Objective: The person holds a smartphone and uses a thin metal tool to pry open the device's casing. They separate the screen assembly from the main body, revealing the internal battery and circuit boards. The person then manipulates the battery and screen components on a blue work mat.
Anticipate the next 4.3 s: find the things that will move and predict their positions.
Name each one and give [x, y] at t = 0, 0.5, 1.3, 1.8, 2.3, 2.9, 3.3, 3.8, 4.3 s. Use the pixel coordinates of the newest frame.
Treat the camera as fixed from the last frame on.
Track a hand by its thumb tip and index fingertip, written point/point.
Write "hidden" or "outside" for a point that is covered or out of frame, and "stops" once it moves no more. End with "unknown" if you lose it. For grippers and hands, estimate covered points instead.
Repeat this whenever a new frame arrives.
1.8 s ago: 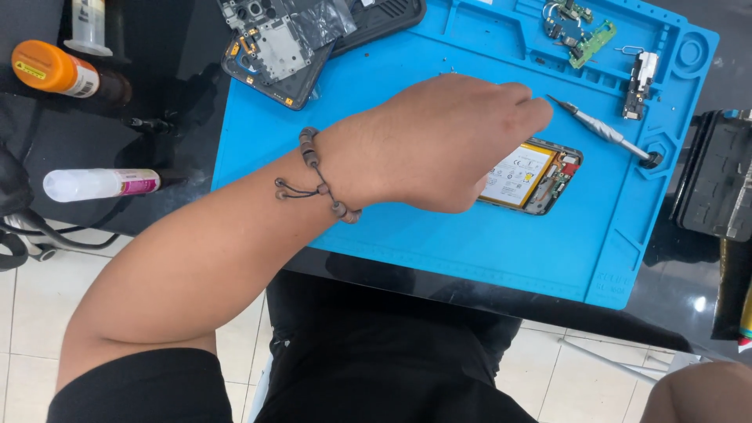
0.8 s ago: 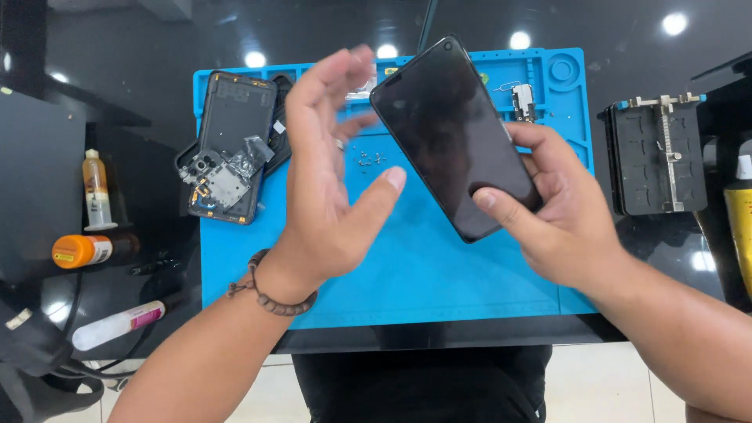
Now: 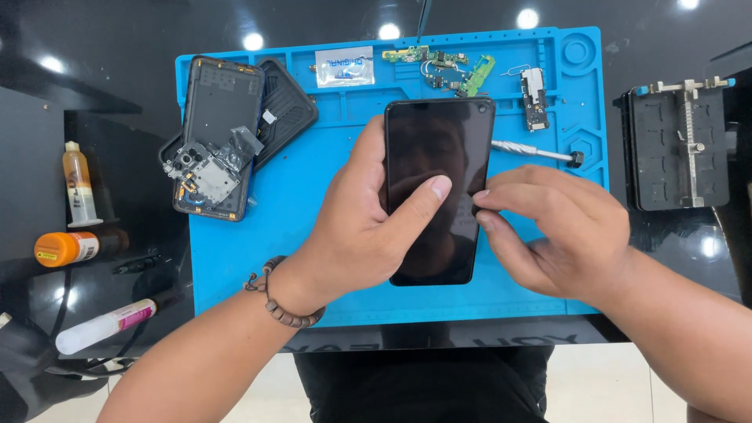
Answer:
left hand: [440, 178]/[441, 130] [442, 186]/[440, 133] [444, 187]/[441, 135] [442, 187]/[438, 134] [444, 190]/[436, 149] [441, 182]/[438, 140] [443, 184]/[440, 130] [442, 181]/[440, 134] [446, 188]/[438, 140]
right hand: [482, 215]/[483, 200] [482, 221]/[477, 211] [477, 224]/[477, 219] [476, 223]/[479, 213] [478, 224]/[481, 221] [483, 214]/[477, 217] [487, 209]/[478, 214] [488, 214]/[486, 211] [485, 210]/[489, 218]

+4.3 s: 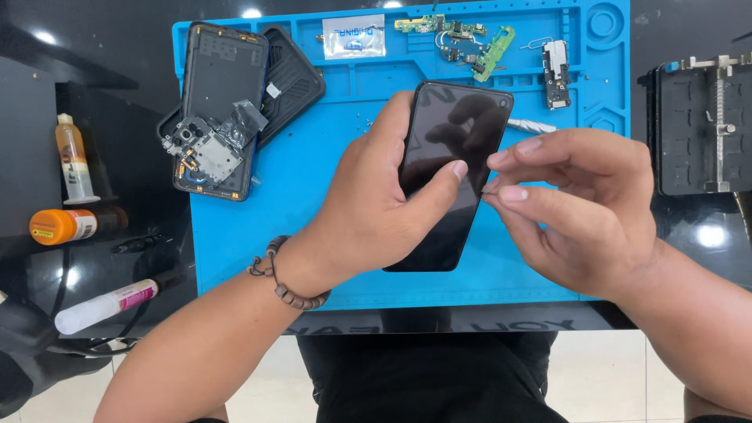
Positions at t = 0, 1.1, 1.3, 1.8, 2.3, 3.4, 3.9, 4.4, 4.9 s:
black smartphone: [449, 176] [448, 185] [446, 186] [443, 179] [442, 186] [446, 201] [447, 199] stops
left hand: [462, 166]/[454, 115] [461, 170]/[452, 137] [460, 168]/[461, 121] [452, 156]/[457, 105] [454, 161]/[461, 116] [462, 171]/[472, 122] [459, 166]/[473, 117] [458, 164]/[471, 112] [456, 160]/[468, 114]
right hand: [500, 191]/[507, 200] [497, 205]/[495, 215] [497, 206]/[498, 214] [494, 190]/[484, 182] [507, 204]/[489, 196] [510, 218]/[505, 212] [513, 231]/[506, 223] [511, 233]/[506, 228] [510, 235]/[503, 232]

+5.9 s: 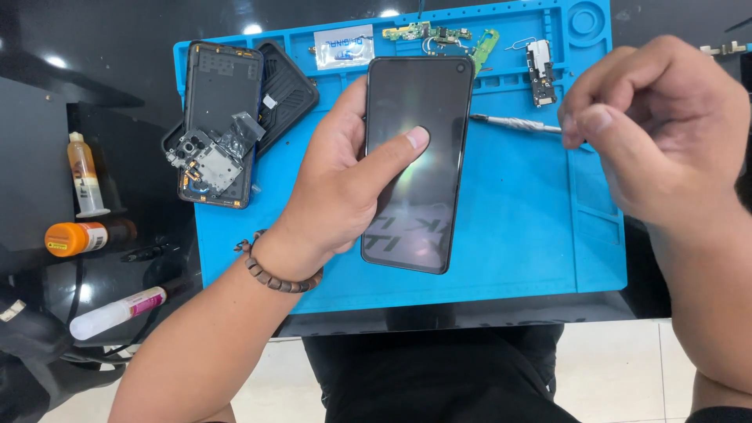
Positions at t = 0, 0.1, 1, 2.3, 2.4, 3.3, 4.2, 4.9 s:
right hand: [586, 102]/[610, 117] [583, 93]/[609, 104] [560, 80]/[572, 94] [582, 60]/[562, 59] [581, 64]/[571, 34] [617, 43]/[595, 32] [678, 18]/[652, 28] [670, 21]/[649, 12]

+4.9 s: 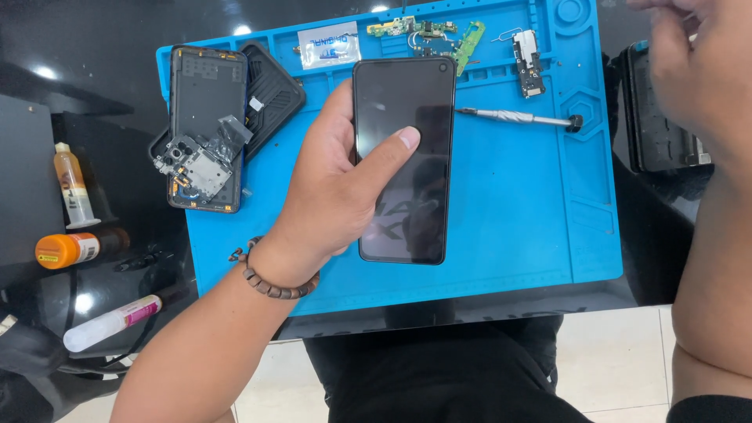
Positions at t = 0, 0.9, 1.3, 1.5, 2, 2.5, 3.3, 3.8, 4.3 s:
black smartphone: [403, 161] [403, 162] [405, 162] [406, 163] [405, 163] [410, 126] [485, 142] [454, 192] [428, 192]
small piece of clear tape: hidden hidden [641, 26] [631, 28] [612, 32] stops
left hand: [410, 129]/[408, 78] [411, 130]/[410, 82] [410, 131]/[408, 82] [413, 133]/[411, 80] [411, 133]/[409, 80] [399, 147]/[388, 64] [364, 114]/[413, 95] [458, 201]/[467, 145] [431, 192]/[440, 165]
right hand: [656, 7]/outside [653, 16]/[642, 11] [658, 13]/[645, 23] [650, 18]/[637, 11] [666, 8]/[650, 11] [474, 193]/[461, 136] [551, 85]/[556, 38] [543, 156]/[514, 91] [477, 235]/[486, 206]

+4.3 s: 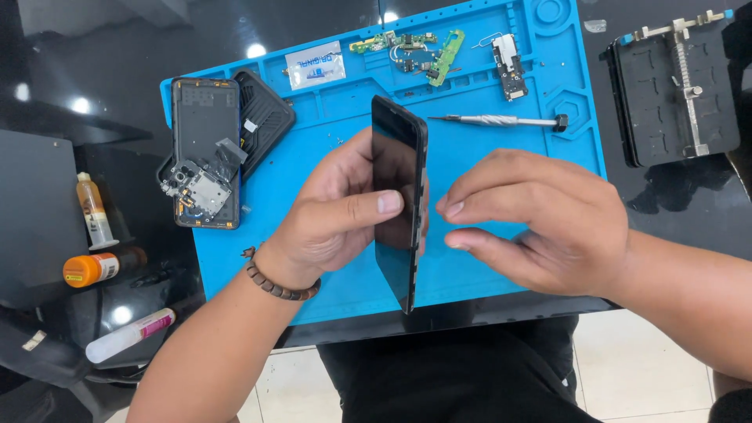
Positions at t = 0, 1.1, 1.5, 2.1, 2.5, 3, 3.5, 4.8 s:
black smartphone: [399, 200] [405, 189] [402, 187] [406, 186] [402, 182] [405, 187] [404, 193] [405, 203]
left hand: [399, 200]/[412, 173] [421, 182]/[413, 143] [419, 180]/[405, 135] [419, 182]/[408, 139] [416, 177]/[400, 136] [420, 181]/[405, 147] [423, 182]/[414, 137] [420, 186]/[423, 134]
right hand: [447, 240]/[453, 211] [464, 181]/[454, 183] [458, 177]/[453, 178] [456, 180]/[450, 178] [462, 178]/[454, 179] [456, 176]/[448, 175] [456, 183]/[462, 172] [454, 193]/[454, 177]

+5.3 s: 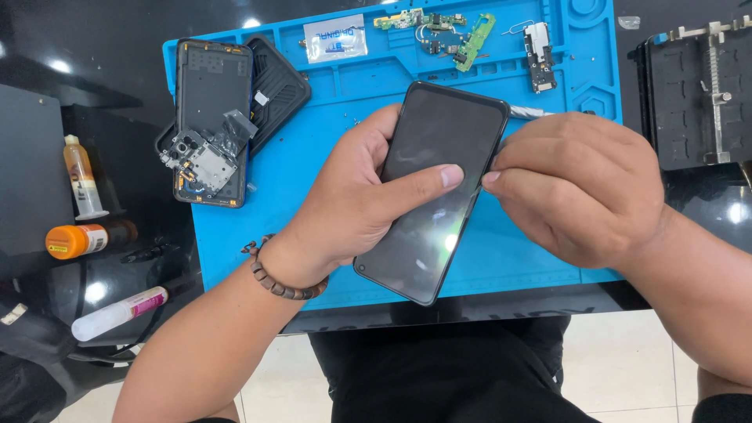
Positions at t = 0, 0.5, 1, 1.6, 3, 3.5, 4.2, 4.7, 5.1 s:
black smartphone: [431, 194] [433, 198] [432, 196] [425, 186] [416, 177] [416, 182] [419, 177] stops
left hand: [454, 173]/[455, 123] [454, 177]/[460, 127] [453, 175]/[459, 124] [446, 165]/[449, 113] [437, 148]/[440, 99] [433, 143]/[446, 110] [412, 144]/[436, 111] [415, 141]/[437, 103] [419, 145]/[440, 102]
right hand: [502, 175]/[495, 176] [504, 196]/[498, 182] [507, 204]/[499, 189] [495, 206]/[494, 194] outside/[723, 34] unknown

